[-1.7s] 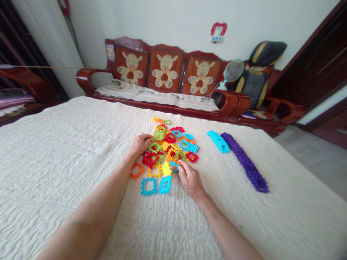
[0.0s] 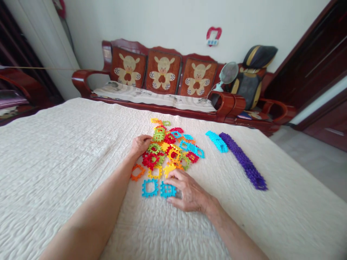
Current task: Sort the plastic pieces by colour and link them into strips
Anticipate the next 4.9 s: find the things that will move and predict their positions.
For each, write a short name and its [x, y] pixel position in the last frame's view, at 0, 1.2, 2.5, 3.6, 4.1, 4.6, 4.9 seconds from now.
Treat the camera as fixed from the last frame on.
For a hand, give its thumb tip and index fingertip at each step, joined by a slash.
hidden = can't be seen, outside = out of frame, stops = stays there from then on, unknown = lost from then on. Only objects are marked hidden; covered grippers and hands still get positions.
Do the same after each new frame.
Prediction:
blue window grid tile: [168, 190] [191, 152] stops
solid blue tile: [188, 136] [188, 136] [188, 136] hidden [184, 135] [192, 142] [198, 146]
blue cut-out tile: [177, 134] [177, 134] [177, 134] [176, 135] [181, 133] [190, 146] [190, 146]
right hand: [170, 200]/[164, 186] [175, 179]/[168, 168] [203, 152]/[203, 145] [183, 140]/[175, 134] [187, 138]/[180, 135] [201, 151]/[193, 144] [210, 155]/[209, 149]

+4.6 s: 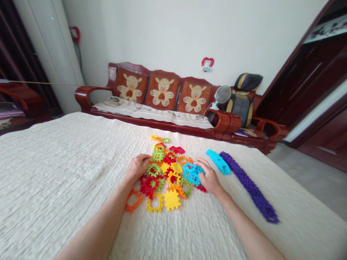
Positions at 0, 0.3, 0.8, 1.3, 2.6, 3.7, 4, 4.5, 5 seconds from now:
blue round-hole tile: [204, 178] [204, 178] [204, 178] [204, 178] [211, 179] [226, 178] [232, 171] stops
solid blue tile: [193, 162] [199, 167] stops
left hand: [147, 160]/[151, 158] [147, 160]/[152, 158] [150, 162]/[155, 160] [149, 152]/[152, 150] stops
right hand: [203, 174]/[194, 165] [213, 178]/[210, 171] [210, 178]/[207, 173] [212, 178]/[208, 172] [205, 183]/[205, 173] [218, 180]/[224, 172] [225, 174]/[229, 166] [225, 174]/[229, 166] [222, 176]/[222, 166]

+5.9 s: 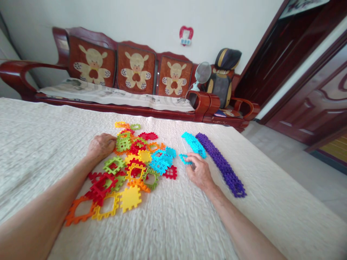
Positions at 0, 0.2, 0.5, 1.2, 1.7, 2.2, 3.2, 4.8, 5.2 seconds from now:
blue square frame tile: [186, 159] [185, 161] [185, 161] [196, 152] [202, 155] [202, 155] [202, 155] hidden hidden
solid blue tile: [170, 152] [170, 152] [170, 152] [170, 152] [170, 152] [170, 152] [184, 166] [202, 157] [202, 158]
right hand: [189, 166]/[184, 162] [186, 166]/[186, 155] [184, 165]/[185, 155] [194, 159]/[199, 148] [200, 158]/[204, 148] [183, 166]/[176, 159] [191, 162]/[185, 157] [200, 160]/[205, 148] [175, 172]/[169, 160]

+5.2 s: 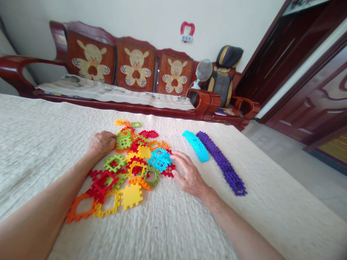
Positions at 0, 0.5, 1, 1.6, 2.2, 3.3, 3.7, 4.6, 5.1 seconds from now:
blue window grid tile: [159, 162] [161, 163] [183, 158] [183, 159] [183, 162] [201, 156] [204, 158] hidden hidden
solid blue tile: hidden hidden [169, 160] [169, 160] [169, 160] [169, 160] [168, 158] [186, 160] [182, 163]
right hand: [176, 170]/[170, 158] [169, 176]/[165, 174] [190, 156]/[188, 153] [181, 163]/[182, 151] [182, 165]/[182, 155] [193, 161]/[195, 147] [174, 168]/[168, 158] [187, 159]/[185, 149] [181, 166]/[179, 157]

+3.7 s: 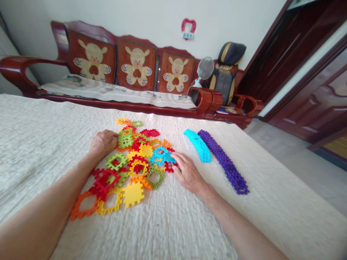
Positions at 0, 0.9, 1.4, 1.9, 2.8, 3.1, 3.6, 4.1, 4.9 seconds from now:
solid blue tile: [169, 157] [187, 159] [184, 161] [190, 160] [204, 156] [207, 159] stops
left hand: [115, 138]/[118, 137] [114, 138]/[117, 137] [115, 138]/[117, 137] [115, 138]/[117, 137] [115, 138]/[117, 137] [115, 138]/[117, 136] [114, 138]/[118, 137] [105, 144]/[116, 141] [115, 148]/[122, 147]
right hand: [175, 166]/[169, 157] [189, 157]/[186, 148] [182, 165]/[180, 156] [188, 162]/[189, 150] [201, 158]/[206, 145] [184, 166]/[178, 154] [166, 169]/[157, 155] [163, 167]/[157, 155] [164, 165]/[157, 155]

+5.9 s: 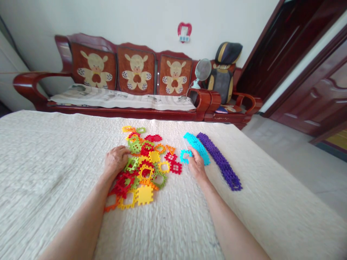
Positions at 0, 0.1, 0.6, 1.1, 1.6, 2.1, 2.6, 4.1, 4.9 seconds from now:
blue cut-out tile: [186, 156] [186, 156] [183, 157] [183, 157] [190, 168] [191, 168] [208, 163] stops
blue cut-out tile: [185, 158] [185, 159] [182, 159] [181, 159] [182, 157] [182, 157] [182, 157] [184, 163] [188, 169]
right hand: [189, 156]/[187, 148] [188, 157]/[186, 149] [188, 160]/[182, 150] [188, 157]/[184, 153] [198, 169]/[199, 175] [191, 173]/[188, 162] [204, 165]/[211, 155] [186, 169]/[182, 164] [187, 174]/[186, 159]

